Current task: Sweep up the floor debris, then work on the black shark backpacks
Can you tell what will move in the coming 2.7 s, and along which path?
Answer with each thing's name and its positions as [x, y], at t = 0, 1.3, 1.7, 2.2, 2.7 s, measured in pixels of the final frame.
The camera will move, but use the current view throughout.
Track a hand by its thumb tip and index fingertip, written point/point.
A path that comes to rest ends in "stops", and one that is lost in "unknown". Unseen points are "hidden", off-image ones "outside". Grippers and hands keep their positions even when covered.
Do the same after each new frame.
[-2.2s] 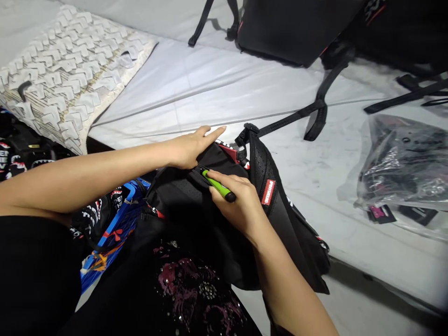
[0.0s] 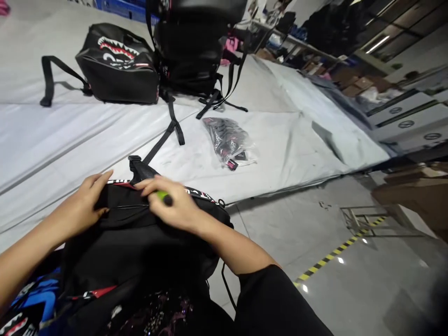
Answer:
black shark-print backpack: [143, 243] [161, 254] [145, 264] [145, 249] [142, 252]
green pen-shaped tool: [162, 196] hidden hidden [131, 207] [121, 213]
black card with pink bear: hidden [173, 199] [138, 216] [119, 214] hidden
left hand: [108, 201]/[114, 168] [154, 201]/[152, 184] [132, 229]/[126, 210] [110, 231]/[102, 222] [113, 229]/[71, 208]
right hand: [154, 193]/[146, 193] [192, 199]/[181, 199] [161, 206]/[144, 208] [134, 205]/[128, 210] [126, 207]/[125, 213]

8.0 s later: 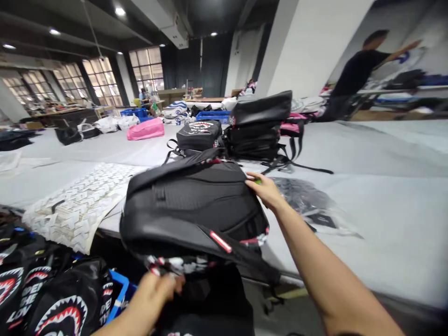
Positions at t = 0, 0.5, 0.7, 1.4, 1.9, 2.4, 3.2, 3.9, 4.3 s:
black shark-print backpack: [195, 213] [194, 249] [197, 240] [180, 223] [192, 225] [189, 224] [192, 217] stops
green pen-shaped tool: [257, 181] hidden hidden hidden [243, 228] [253, 223] [239, 242] [237, 237] [238, 237]
left hand: [166, 278]/[180, 252] [199, 224]/[204, 209] [196, 227]/[200, 211] [225, 235]/[217, 229] [215, 215]/[212, 210] [214, 230]/[218, 221] [219, 239]/[214, 233] stops
right hand: [244, 182]/[242, 176] [219, 217]/[215, 213] [234, 252]/[241, 250] [231, 241]/[234, 238] [232, 225]/[236, 226] [241, 217]/[246, 216] [228, 235]/[227, 238] [227, 232]/[227, 237] [227, 231]/[227, 237]

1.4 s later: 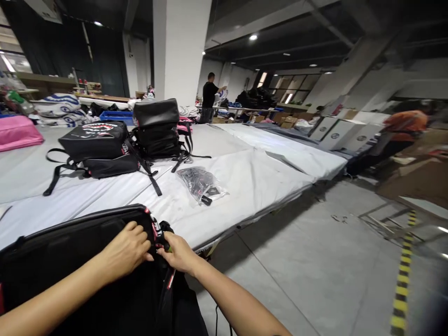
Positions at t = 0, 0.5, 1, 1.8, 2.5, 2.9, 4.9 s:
black shark-print backpack: [84, 275] [106, 263] [105, 262] [107, 249] [106, 249] [106, 253] [53, 299]
green pen-shaped tool: hidden [165, 229] [170, 220] [165, 244] [162, 240] [163, 240] hidden
left hand: [149, 248]/[139, 247] [135, 230]/[131, 226] [139, 247]/[142, 234] [146, 254]/[141, 250] [145, 254]/[141, 250] [146, 255]/[142, 249] [103, 271]/[94, 259]
right hand: [158, 248]/[160, 244] [154, 232]/[158, 230] [159, 221]/[164, 216] [153, 244]/[154, 247] [152, 241]/[154, 247] [152, 240]/[153, 246] unknown

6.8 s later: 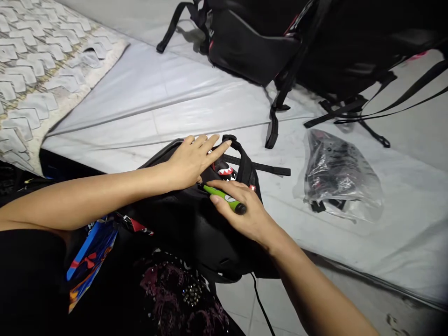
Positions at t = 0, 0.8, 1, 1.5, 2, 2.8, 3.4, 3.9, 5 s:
green pen-shaped tool: [224, 198] [221, 199] [219, 200] [219, 198] [219, 197] [216, 198] [195, 191] [187, 188] [190, 189]
left hand: [200, 177]/[227, 140] [195, 174]/[218, 140] [196, 172]/[217, 141] [197, 170]/[218, 141] [197, 171]/[218, 141] [188, 176]/[214, 139] [171, 172]/[199, 134] [166, 165]/[190, 134] [166, 161]/[190, 136]
right hand: [215, 198]/[208, 190] [212, 197]/[199, 192] [211, 198]/[202, 193] [210, 197]/[201, 191] [213, 199]/[203, 190] [208, 197]/[202, 189] [187, 193]/[182, 183] [178, 189]/[174, 180] [179, 191]/[175, 183]

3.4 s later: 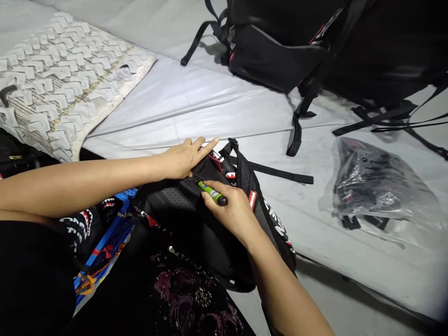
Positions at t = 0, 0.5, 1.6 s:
left hand: [189, 173]/[219, 139] [185, 166]/[210, 138] [186, 162]/[210, 140]

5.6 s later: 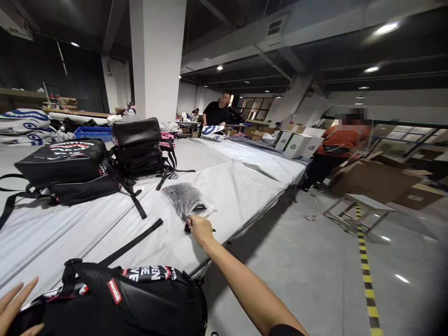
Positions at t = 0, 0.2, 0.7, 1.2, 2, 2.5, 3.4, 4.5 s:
black shark-print backpack: hidden [119, 311] [119, 311] [119, 311] outside outside outside outside
green pen-shaped tool: hidden hidden [166, 267] [152, 325] [106, 281] [98, 284] [87, 287] hidden
black card with pink bear: [188, 225] [161, 248] [104, 304] [113, 328] [76, 294] outside hidden hidden
right hand: [190, 220]/[191, 222] [157, 245]/[157, 246] [119, 312]/[122, 305] [125, 284]/[122, 295] [92, 287]/[82, 296] [64, 326]/outside outside/[23, 314] [112, 318]/[107, 322]

